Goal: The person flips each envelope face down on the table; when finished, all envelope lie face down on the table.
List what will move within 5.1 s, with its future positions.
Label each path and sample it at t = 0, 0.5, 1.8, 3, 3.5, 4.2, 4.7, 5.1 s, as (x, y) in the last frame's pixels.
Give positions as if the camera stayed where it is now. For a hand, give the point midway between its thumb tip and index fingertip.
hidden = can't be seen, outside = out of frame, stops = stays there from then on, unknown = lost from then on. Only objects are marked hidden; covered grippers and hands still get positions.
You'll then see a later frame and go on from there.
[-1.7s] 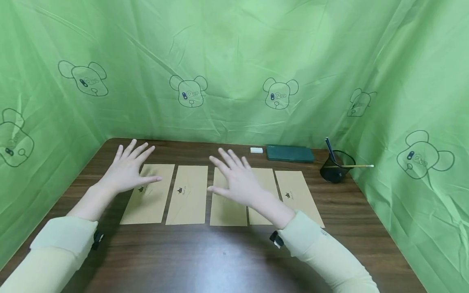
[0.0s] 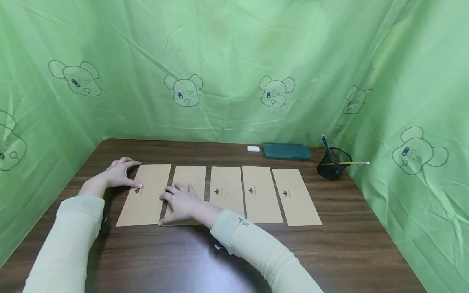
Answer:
left hand: (138, 175) (137, 175) (136, 162) (146, 157) (153, 163) (152, 173) (149, 174) (162, 168)
right hand: (155, 213) (154, 212) (150, 207) (146, 208) (156, 218) (152, 223) (154, 221) (174, 208)

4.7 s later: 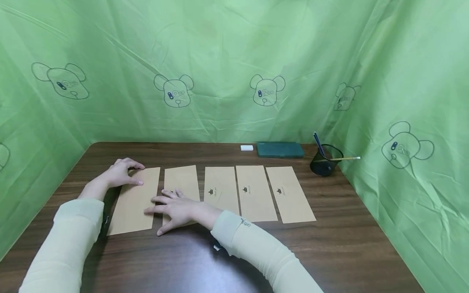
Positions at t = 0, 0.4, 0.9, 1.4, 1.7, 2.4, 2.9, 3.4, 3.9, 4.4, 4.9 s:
left hand: (141, 176) (154, 170) (164, 177) (164, 178) (164, 178) (165, 176) (164, 171) (165, 163) (170, 156) (178, 150) (183, 154)
right hand: (147, 225) (168, 210) (189, 212) (187, 218) (190, 217) (190, 217) (190, 216) (184, 204) (181, 188) (179, 190) (183, 200)

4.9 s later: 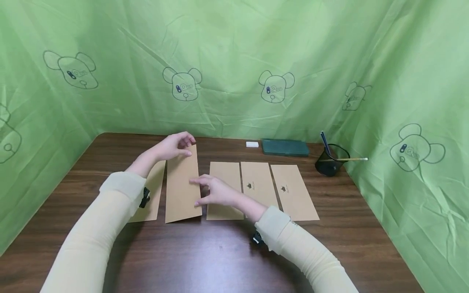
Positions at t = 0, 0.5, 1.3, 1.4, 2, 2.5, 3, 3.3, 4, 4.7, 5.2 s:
left hand: (190, 148) (177, 160) (177, 167) (177, 168) (180, 163) (195, 162) (207, 164) (209, 166) (208, 170) (206, 167) (209, 163)
right hand: (189, 194) (195, 192) (194, 199) (194, 199) (196, 199) (212, 199) (230, 200) (234, 202) (234, 205) (234, 206) (231, 203)

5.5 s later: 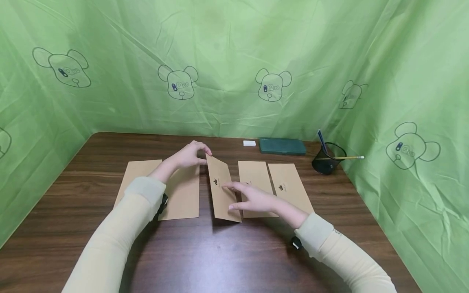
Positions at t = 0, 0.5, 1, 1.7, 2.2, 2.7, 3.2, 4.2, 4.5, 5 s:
left hand: (207, 159) (211, 152) (218, 145) (216, 154) (212, 166) (213, 166) (213, 167) (224, 166) (233, 169) (242, 169)
right hand: (225, 197) (224, 181) (228, 180) (234, 182) (234, 188) (233, 194) (231, 197) (247, 194) (256, 198) (269, 204)

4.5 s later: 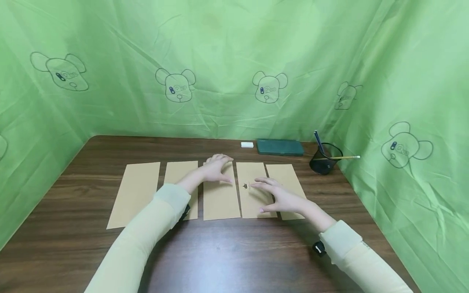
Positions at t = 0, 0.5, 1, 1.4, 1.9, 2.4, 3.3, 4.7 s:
brown paper envelope: (255, 190) (255, 190) (255, 189) (255, 189) (258, 190) (260, 189) (263, 180) (262, 187)
left hand: (231, 170) (240, 170) (241, 172) (241, 171) (243, 168) (245, 162) (250, 143) (245, 180)
right hand: (255, 199) (268, 204) (269, 206) (268, 206) (265, 203) (259, 190) (264, 177) (268, 185)

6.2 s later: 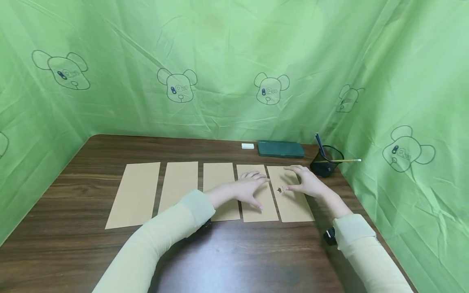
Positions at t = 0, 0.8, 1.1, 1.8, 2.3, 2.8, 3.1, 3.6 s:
left hand: (266, 194) (271, 192) (271, 193) (271, 193) (272, 181) (273, 173) (272, 172) (273, 168)
right hand: (285, 179) (290, 177) (289, 176) (293, 173) (297, 174) (294, 176) (292, 180) (286, 184)

